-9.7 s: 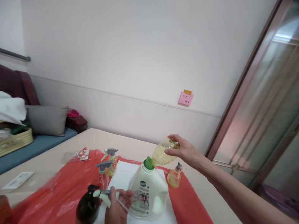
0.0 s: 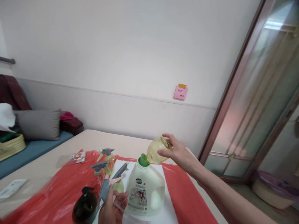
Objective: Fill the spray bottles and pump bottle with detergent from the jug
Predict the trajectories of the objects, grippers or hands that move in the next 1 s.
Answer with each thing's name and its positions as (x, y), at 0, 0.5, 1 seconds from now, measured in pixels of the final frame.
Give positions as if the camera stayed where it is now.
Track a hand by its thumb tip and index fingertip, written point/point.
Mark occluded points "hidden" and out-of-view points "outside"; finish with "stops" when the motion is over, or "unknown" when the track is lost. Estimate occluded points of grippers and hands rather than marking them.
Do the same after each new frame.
smooth yellow spray bottle: (158, 151) (153, 146) (159, 151)
right hand: (159, 149)/(161, 136) (150, 146)/(152, 133) (160, 146)/(162, 137)

